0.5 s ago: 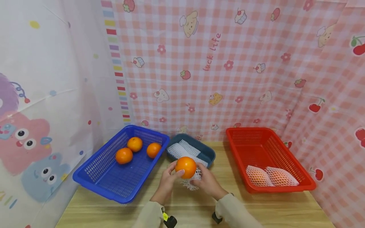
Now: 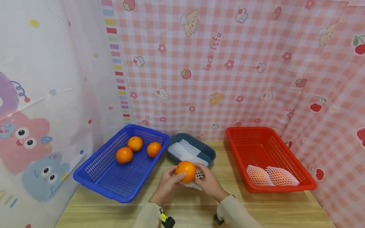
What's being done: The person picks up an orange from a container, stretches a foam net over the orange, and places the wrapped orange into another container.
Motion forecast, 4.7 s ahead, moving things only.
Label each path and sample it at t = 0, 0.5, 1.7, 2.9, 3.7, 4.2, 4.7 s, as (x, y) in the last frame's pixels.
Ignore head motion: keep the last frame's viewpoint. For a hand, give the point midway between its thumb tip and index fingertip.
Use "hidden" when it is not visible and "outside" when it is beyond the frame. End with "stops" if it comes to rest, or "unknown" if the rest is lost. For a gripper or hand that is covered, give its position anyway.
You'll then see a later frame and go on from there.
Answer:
orange: (185, 172) (186, 174) (183, 173) (184, 171) (185, 177) (189, 177) (194, 179)
white foam net: (194, 178) (192, 176) (186, 170) (185, 169) (184, 179) (188, 178) (192, 179)
left hand: (183, 167) (185, 168) (181, 165) (181, 170) (178, 174) (180, 168) (161, 158)
right hand: (191, 169) (195, 163) (189, 169) (183, 173) (184, 176) (186, 174) (191, 175)

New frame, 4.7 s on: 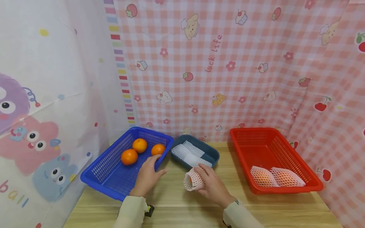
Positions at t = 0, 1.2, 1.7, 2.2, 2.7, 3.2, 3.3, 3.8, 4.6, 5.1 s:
orange: (197, 179) (241, 146) (253, 147) (251, 154) (250, 155) (250, 157) (255, 159) stops
white foam net: (194, 179) (240, 146) (251, 147) (250, 154) (248, 154) (248, 156) (255, 158) stops
left hand: (164, 160) (159, 163) (159, 163) (159, 163) (158, 163) (158, 163) (159, 163) (159, 163) (150, 154) (133, 149)
right hand: (194, 176) (237, 145) (249, 146) (247, 154) (245, 154) (243, 153) (244, 151) (237, 159) (239, 165) (241, 165)

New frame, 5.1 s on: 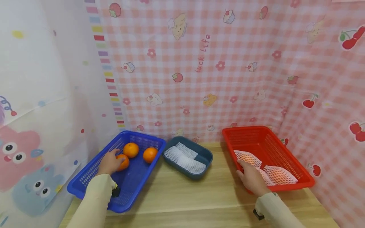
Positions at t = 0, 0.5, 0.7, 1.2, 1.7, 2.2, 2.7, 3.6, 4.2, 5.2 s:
orange: (121, 161) (123, 165) (123, 166) (129, 157) (159, 155) (173, 171) (174, 176) stops
left hand: (124, 154) (126, 159) (126, 161) (132, 153) (162, 152) (176, 167) (175, 172) (170, 164) (153, 163) (153, 163)
right hand: (234, 164) (233, 164) (233, 164) (233, 164) (233, 164) (234, 163) (233, 164) (233, 164) (233, 164) (192, 156)

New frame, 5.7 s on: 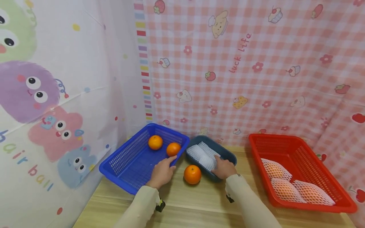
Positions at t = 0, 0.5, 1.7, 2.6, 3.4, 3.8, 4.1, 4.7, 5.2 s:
white foam net: (208, 163) (210, 164) (209, 173) (206, 181) (209, 179) (208, 182) (210, 183) (213, 185) (214, 186)
left hand: (176, 159) (176, 159) (199, 161) (204, 173) (203, 171) (202, 170) (198, 170) (196, 167) (194, 169)
right hand: (211, 161) (215, 160) (214, 169) (207, 166) (205, 173) (205, 176) (206, 177) (209, 179) (211, 181)

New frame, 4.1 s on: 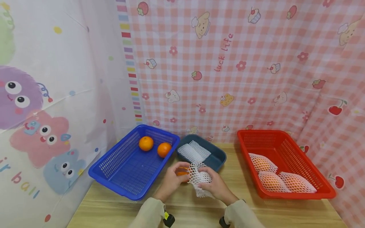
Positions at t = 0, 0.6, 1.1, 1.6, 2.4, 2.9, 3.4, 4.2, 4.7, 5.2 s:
orange: (182, 174) (184, 172) (184, 171) (185, 165) (202, 177) (199, 178) (195, 176) (192, 173) stops
white foam net: (200, 179) (203, 182) (204, 183) (206, 184) (207, 191) (208, 179) (202, 177) (194, 168) stops
left hand: (189, 168) (186, 165) (185, 167) (183, 162) (199, 170) (197, 172) (193, 169) (189, 164) stops
right hand: (196, 175) (200, 176) (201, 178) (202, 179) (199, 175) (205, 170) (204, 171) (198, 168) (198, 169) (198, 173)

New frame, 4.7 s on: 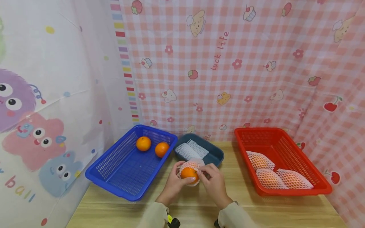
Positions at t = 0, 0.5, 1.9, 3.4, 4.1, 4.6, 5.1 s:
orange: (189, 174) (190, 173) (193, 179) (233, 147) (279, 142) (280, 157) (275, 159)
white foam net: (192, 167) (191, 169) (192, 180) (231, 147) (277, 142) (278, 156) (273, 159)
left hand: (188, 166) (186, 165) (185, 171) (161, 163) stops
right hand: (196, 169) (196, 172) (191, 178) (228, 146) (272, 141) (276, 155) (271, 157)

